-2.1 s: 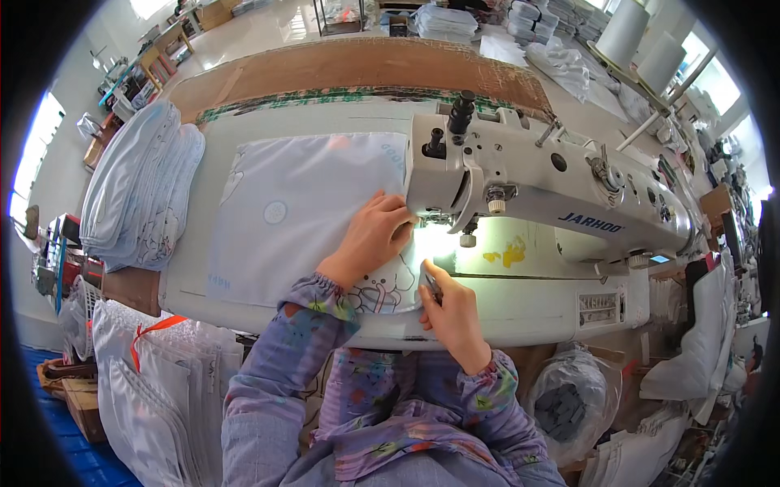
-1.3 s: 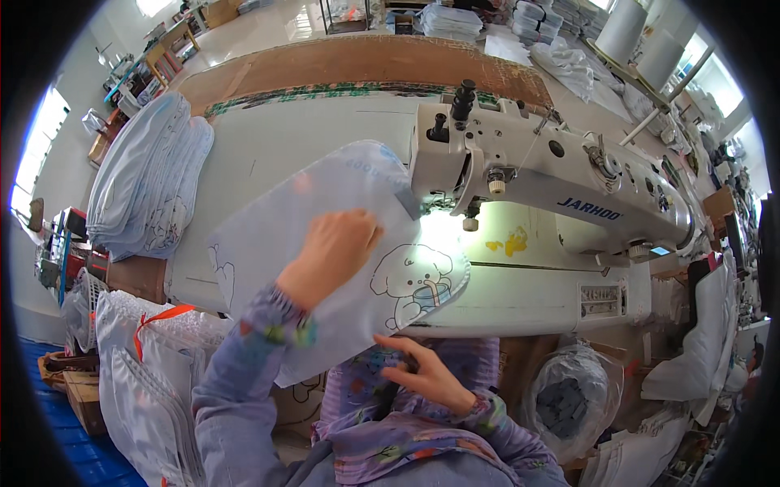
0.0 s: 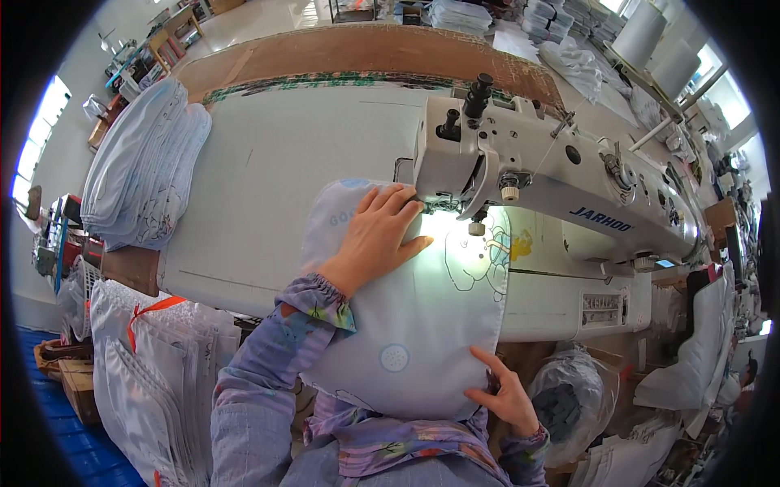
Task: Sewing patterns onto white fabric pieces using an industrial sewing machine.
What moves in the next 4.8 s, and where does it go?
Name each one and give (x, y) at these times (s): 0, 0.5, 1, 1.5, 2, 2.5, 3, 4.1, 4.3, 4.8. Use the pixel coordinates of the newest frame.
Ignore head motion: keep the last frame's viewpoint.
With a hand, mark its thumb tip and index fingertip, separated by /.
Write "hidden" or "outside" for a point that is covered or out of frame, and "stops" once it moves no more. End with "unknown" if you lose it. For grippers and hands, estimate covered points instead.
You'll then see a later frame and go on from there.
white printed fabric piece: (405, 298) (486, 277) (492, 272) (496, 259) (408, 143) (400, 138) (394, 137) (396, 130) (398, 133) (398, 116)
thread snips: (494, 384) (530, 361) (562, 338) (562, 323) (528, 282) (490, 240) (467, 248) (494, 244) (497, 244) (488, 228)
left hand: (425, 239)/(419, 207) (432, 265)/(427, 234) (423, 276)/(422, 238) (429, 251)/(418, 218) (411, 221)/(414, 204) (410, 232)/(421, 218) (430, 236)/(428, 231) (408, 211)/(411, 206) (402, 213)/(405, 207) (363, 142)/(347, 138)
right hand: (469, 387)/(471, 358) (512, 209)/(516, 202) (536, 348)/(558, 300) (545, 326)/(562, 280) (537, 211)/(541, 202) (484, 243)/(487, 228) (459, 250)/(470, 236) (485, 244)/(489, 230) (487, 245)/(492, 229) (482, 232)/(487, 218)

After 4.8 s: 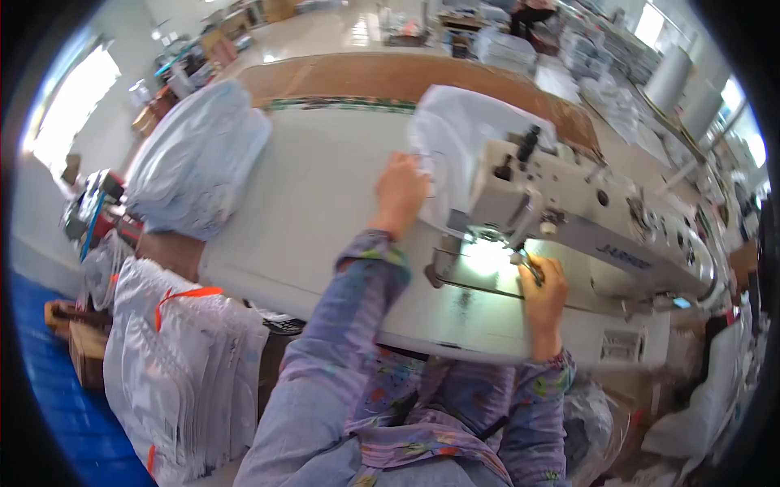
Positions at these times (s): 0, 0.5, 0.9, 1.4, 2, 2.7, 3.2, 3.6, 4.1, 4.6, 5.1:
white printed fabric piece: (461, 152) (73, 278) (143, 388) (164, 374) stops
white printed fabric piece: hidden hidden (196, 143) (196, 143) (200, 141) (363, 256) (368, 264) (354, 254) (346, 252) (370, 264) (365, 266)
small gray fabric patch: hidden hidden hidden hidden hidden hidden hidden hidden (569, 450) (522, 350) (459, 285)
thread snips: (531, 268) (556, 268) (557, 263) (555, 267) (521, 290) (467, 321) hidden hidden hidden hidden (488, 306)
left hand: (429, 174)/(415, 167) (101, 351)/(98, 352) (162, 434)/(156, 441) (129, 388)/(111, 396) (160, 161)/(160, 156) (444, 300)/(449, 284) (432, 291)/(448, 270) (427, 283)/(440, 262) (424, 278)/(439, 258) (445, 277)/(446, 268) (450, 290)/(456, 280)
right hand: (526, 270)/(532, 258) (542, 264)/(549, 260) (546, 257)/(553, 251) (549, 261)/(552, 253) (549, 336)/(547, 328) (457, 324)/(460, 298) (454, 341)/(460, 319) (573, 446)/(573, 445) (568, 447)/(571, 454) (524, 353)/(524, 353) (474, 305)/(483, 289)

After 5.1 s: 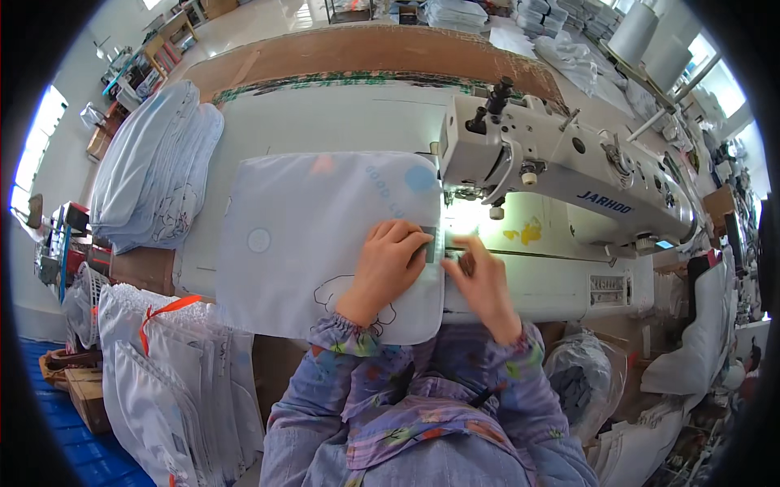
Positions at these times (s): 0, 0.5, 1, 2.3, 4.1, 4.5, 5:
white printed fabric piece: (329, 243) (333, 244) (334, 242) (341, 214) (420, 302) (430, 295) (425, 288)
small gray fabric patch: (429, 245) (430, 243) (433, 244) (441, 212) (439, 207) (441, 202) hidden
thread snips: (463, 261) (460, 292) (456, 325) (453, 287) (525, 343) (523, 358) (514, 370)
left hand: (421, 251)/(425, 240) (423, 253)/(430, 239) (423, 254)/(432, 238) (432, 221)/(440, 212) (438, 235)/(434, 213) (446, 237)/(438, 211) (445, 226)/(437, 200)
right hand: (448, 263)/(455, 244) (458, 313)/(454, 296) (439, 318)/(446, 285) (438, 286)/(442, 258) (488, 347)/(489, 332) (498, 358)/(499, 337) (488, 382)/(481, 362)

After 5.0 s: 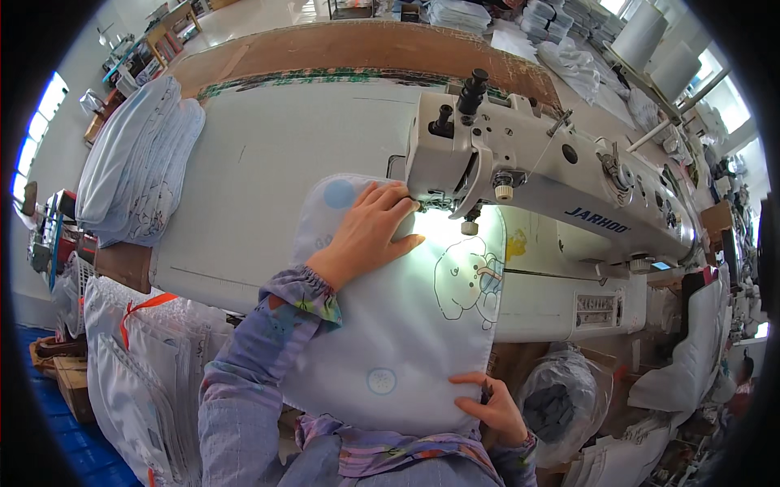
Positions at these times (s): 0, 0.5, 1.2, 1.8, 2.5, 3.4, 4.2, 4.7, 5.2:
white printed fabric piece: (394, 302) (450, 301) (489, 268) (495, 264) (495, 265) (482, 266) (475, 248) (387, 136) (396, 131)
small gray fabric patch: hidden hidden (410, 223) (411, 223) (411, 223) (410, 219) (399, 221) (394, 222) (397, 202)
thread snips: (486, 392) (575, 339) (439, 259) (428, 257) (421, 259) (516, 331) hidden hidden (491, 226)
left hand: (419, 237)/(412, 208) (417, 239)/(411, 212) (390, 243)/(392, 230) (384, 231)/(381, 224) (369, 226)/(367, 219) (417, 270)/(412, 237) (400, 169)/(388, 156) (340, 209)/(334, 196) (345, 190)/(336, 177)
right hand: (458, 403)/(452, 381) (554, 330)/(549, 311) (440, 265)/(450, 251) (427, 266)/(431, 258) (426, 269)/(431, 257) (516, 331)/(521, 300) (526, 300)/(522, 255) (512, 212)/(517, 213) (480, 223)/(490, 228)

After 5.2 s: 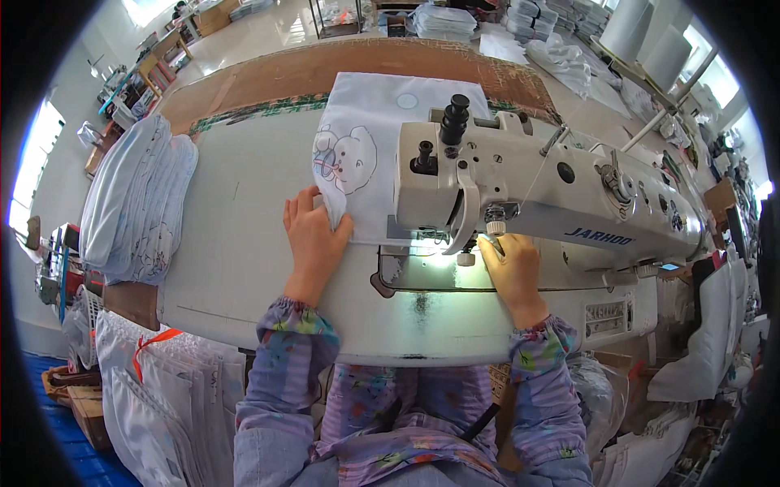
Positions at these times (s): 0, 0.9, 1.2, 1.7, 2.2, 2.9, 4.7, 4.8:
white printed fabric piece: (390, 152) (389, 140) (237, 140) (122, 430) (146, 431) stops
white printed fabric piece: hidden hidden hidden (110, 204) (110, 204) (123, 190) (296, 275) (295, 276)
small gray fabric patch: (397, 226) (396, 216) (254, 211) (165, 471) (176, 469) (176, 469) hidden hidden
left hand: (343, 220)/(333, 207) (333, 177)/(333, 156) (146, 232)/(134, 198) outside/(154, 484) (142, 468)/(132, 469) (130, 251)/(131, 224) (371, 276)/(375, 251) (368, 276)/(372, 251)
right hand: (482, 242)/(493, 246) (484, 232)/(487, 225) (512, 233)/(510, 226) (512, 221)/(509, 214) (518, 232)/(517, 227) (490, 336)/(486, 330) (555, 410)/(567, 416) (555, 408)/(569, 415)

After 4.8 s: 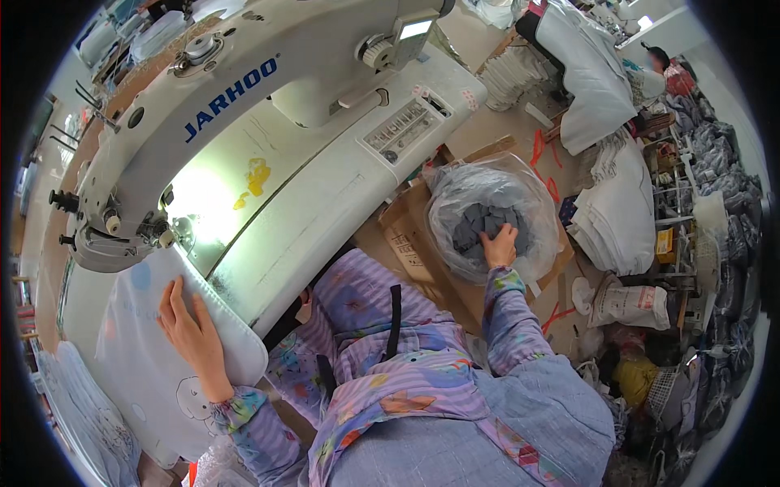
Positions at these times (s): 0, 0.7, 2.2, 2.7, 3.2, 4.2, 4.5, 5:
white printed fabric piece: (165, 347) (164, 356) (171, 347) (161, 326) (156, 326) (145, 304) (165, 291) (254, 319)
small gray fabric patch: hidden (511, 233) (206, 272) (203, 247) (195, 245) hidden hidden (181, 255)
thread snips: hidden hidden (270, 300) (255, 282) (254, 278) (259, 284) (295, 275) (365, 256)
left hand: (192, 298)/(178, 279) (194, 300)/(181, 281) (207, 283)/(199, 270) (202, 258)/(196, 243) (195, 255)/(191, 248) (139, 240)/(137, 231) (119, 224)/(108, 226) (184, 342)/(165, 329)
right hand: (483, 232)/(502, 227) (512, 211)/(515, 216) (256, 307)/(238, 286) (246, 281)/(228, 264) (248, 289)/(231, 263) (247, 296)/(225, 267) (277, 394)/(239, 378) (339, 279)/(324, 263)

